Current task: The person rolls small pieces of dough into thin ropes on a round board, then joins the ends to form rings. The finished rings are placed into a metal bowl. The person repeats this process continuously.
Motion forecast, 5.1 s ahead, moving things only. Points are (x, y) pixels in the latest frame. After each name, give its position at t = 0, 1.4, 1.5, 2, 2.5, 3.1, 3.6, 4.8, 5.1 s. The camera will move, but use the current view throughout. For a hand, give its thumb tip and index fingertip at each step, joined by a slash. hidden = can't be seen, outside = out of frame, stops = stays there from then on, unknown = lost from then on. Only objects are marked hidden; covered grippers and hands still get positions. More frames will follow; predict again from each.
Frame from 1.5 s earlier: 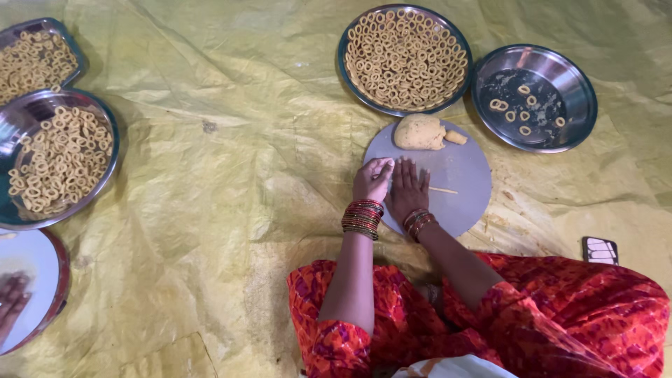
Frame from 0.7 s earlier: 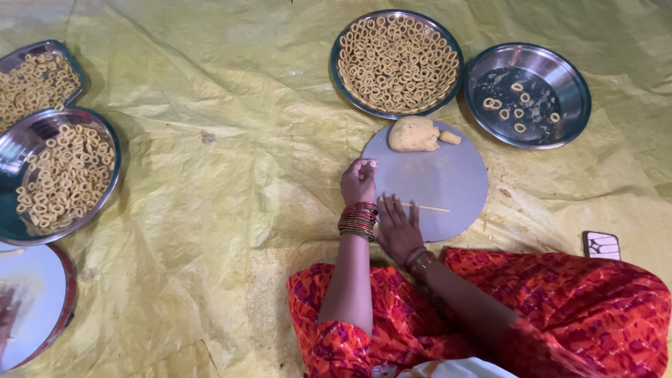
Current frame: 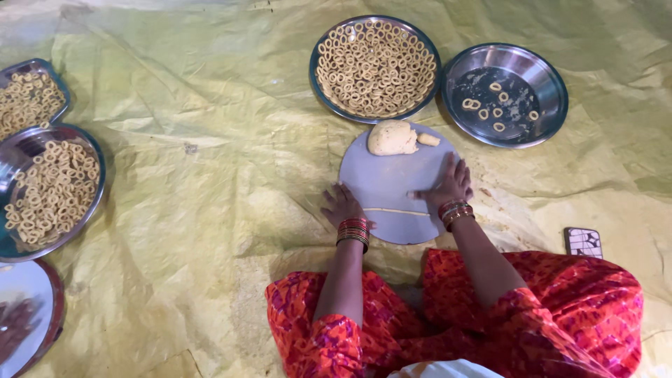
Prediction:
left hand: (375, 228)/(340, 181) (372, 230)/(338, 182) (373, 231)/(337, 183) (370, 227)/(339, 184) (369, 230)/(335, 183) (370, 228)/(336, 183) (369, 229)/(334, 184) (352, 195)/(339, 181) (358, 195)/(336, 185)
right hand: (409, 198)/(457, 153) (427, 196)/(418, 174) (442, 206)/(432, 179) (351, 197)/(335, 174) (412, 199)/(401, 168) (367, 200)/(354, 177) (369, 195)/(356, 173) (425, 209)/(442, 149) (366, 194)/(379, 137)

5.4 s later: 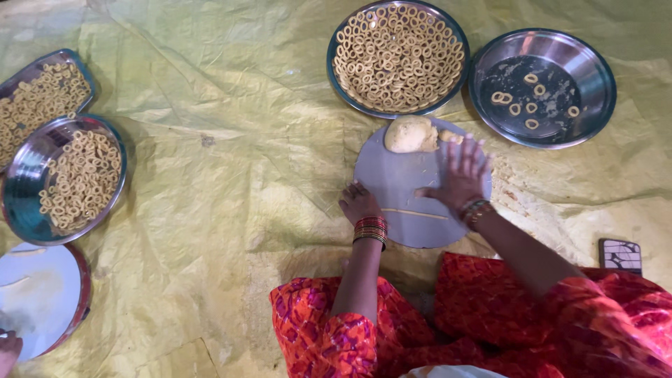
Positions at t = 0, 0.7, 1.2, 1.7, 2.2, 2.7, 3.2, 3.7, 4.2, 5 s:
left hand: (366, 194)/(353, 177) (362, 193)/(353, 182) (382, 219)/(359, 185) (386, 224)/(359, 187) (374, 198)/(357, 185) (376, 199)/(357, 183) (377, 207)/(358, 184) (374, 207)/(357, 182) (370, 196)/(354, 183) (387, 231)/(357, 183)
right hand: (415, 196)/(446, 141) (439, 176)/(498, 138) (401, 195)/(396, 176) (420, 193)/(430, 168) (408, 195)/(421, 172) (407, 205)/(413, 181) (400, 195)/(404, 173) (453, 182)/(461, 162) (412, 192)/(408, 184) (452, 182)/(467, 159)

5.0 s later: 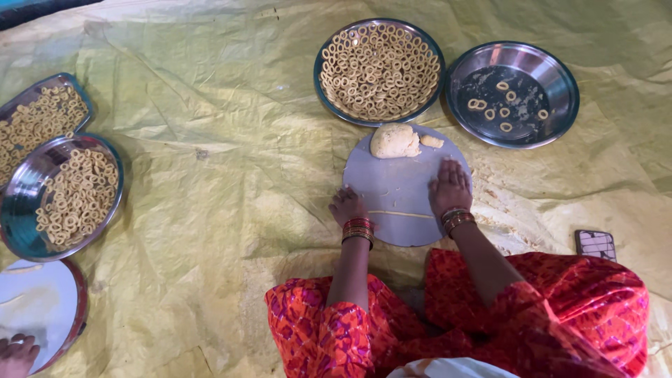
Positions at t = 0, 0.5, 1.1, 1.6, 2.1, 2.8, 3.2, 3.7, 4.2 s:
left hand: (374, 229)/(345, 184) (360, 199)/(342, 183) unknown
right hand: (434, 180)/(446, 158) (399, 188)/(398, 171) (378, 205)/(398, 151) (420, 210)/(441, 151) (369, 191)/(397, 145) (376, 187)/(417, 140) (432, 191)/(459, 158) (379, 204)/(379, 180) (377, 207)/(370, 192)

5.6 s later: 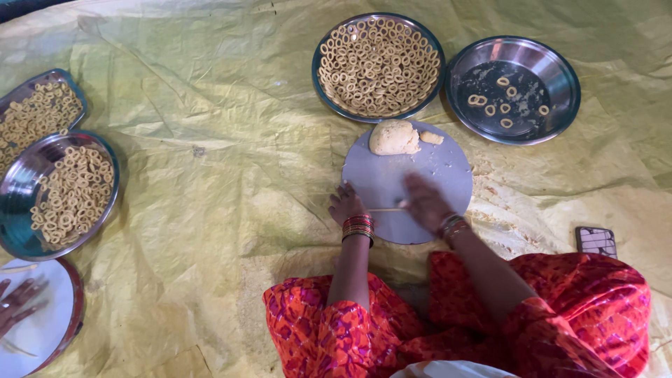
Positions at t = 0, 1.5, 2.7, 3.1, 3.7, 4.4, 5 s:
thin dough rope: (393, 210) (411, 184) (413, 189) (407, 216) (409, 192) (413, 189) (391, 200)
left hand: (369, 213)/(342, 178) (346, 171)/(344, 157) (350, 169)/(345, 160) (349, 173)/(346, 163) (479, 270)/(461, 246) (583, 354)/(574, 336) (469, 332)/(468, 316)
right hand: (400, 203)/(408, 178) (362, 205)/(371, 169) (366, 215)/(380, 180) (382, 244)/(396, 207) (414, 201)/(437, 175) (430, 196)/(433, 176) (419, 216)/(409, 194)

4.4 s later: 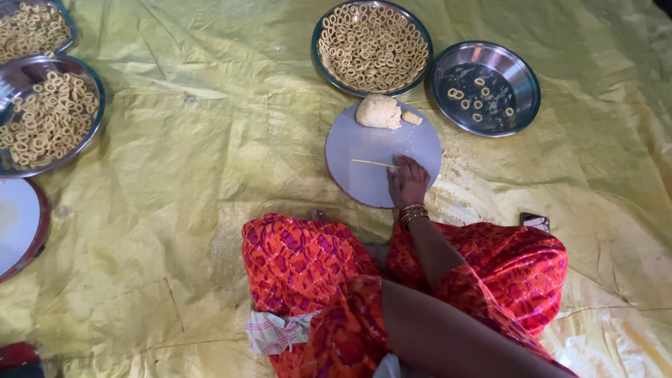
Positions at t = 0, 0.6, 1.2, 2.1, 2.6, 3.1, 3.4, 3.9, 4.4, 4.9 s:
thin dough rope: (380, 164) (363, 168) (375, 164) (376, 175) (384, 168) (383, 156) (382, 169) (385, 165) (390, 155) (386, 174)
left hand: (495, 282)/(491, 273) (413, 266)/(414, 258) (390, 290)/(401, 283) (338, 149)/(338, 146) (342, 159)/(347, 154) (341, 164)/(348, 160) (341, 165)/(347, 160) (341, 166)/(344, 161) (337, 166)/(342, 160) (349, 171)/(352, 158)
right hand: (394, 174)/(398, 157) (382, 187)/(376, 167) (387, 185)/(392, 160) (362, 208)/(377, 175) (358, 186)/(378, 157) (377, 162)/(399, 139) (382, 195)/(401, 168) (387, 189)/(405, 161) (388, 175)/(408, 149) (417, 181)/(437, 153)

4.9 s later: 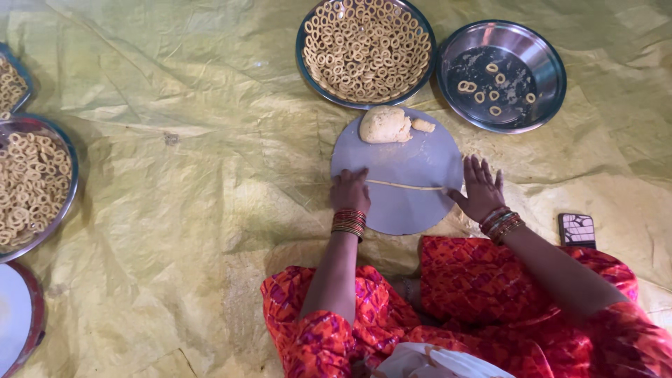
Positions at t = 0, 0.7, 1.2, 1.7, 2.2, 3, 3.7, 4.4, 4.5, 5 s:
thin dough rope: (407, 187) (389, 188) (388, 188) (387, 185) (383, 185) (384, 186) (389, 182) (394, 189) (394, 189) (389, 183)
small dough ring: hidden hidden hidden hidden hidden (380, 186) (379, 186) (396, 178) (428, 145) (492, 98)
left hand: (365, 188)/(366, 172) (368, 185)/(368, 185) (378, 190)/(377, 178) (378, 179)/(377, 166) (375, 177)/(376, 173) (378, 190)/(378, 180) (377, 185)/(378, 177) (371, 176)/(370, 173) (369, 178)/(366, 175) (368, 183)/(366, 177)
right hand: (444, 191)/(465, 155) (401, 185)/(398, 169) (398, 188)/(392, 179) (387, 188)/(386, 179) (387, 188)/(385, 180) (386, 191)/(385, 185) (401, 180)/(392, 166) (408, 176)/(401, 170) (441, 152)/(435, 143) (388, 188)/(395, 178)

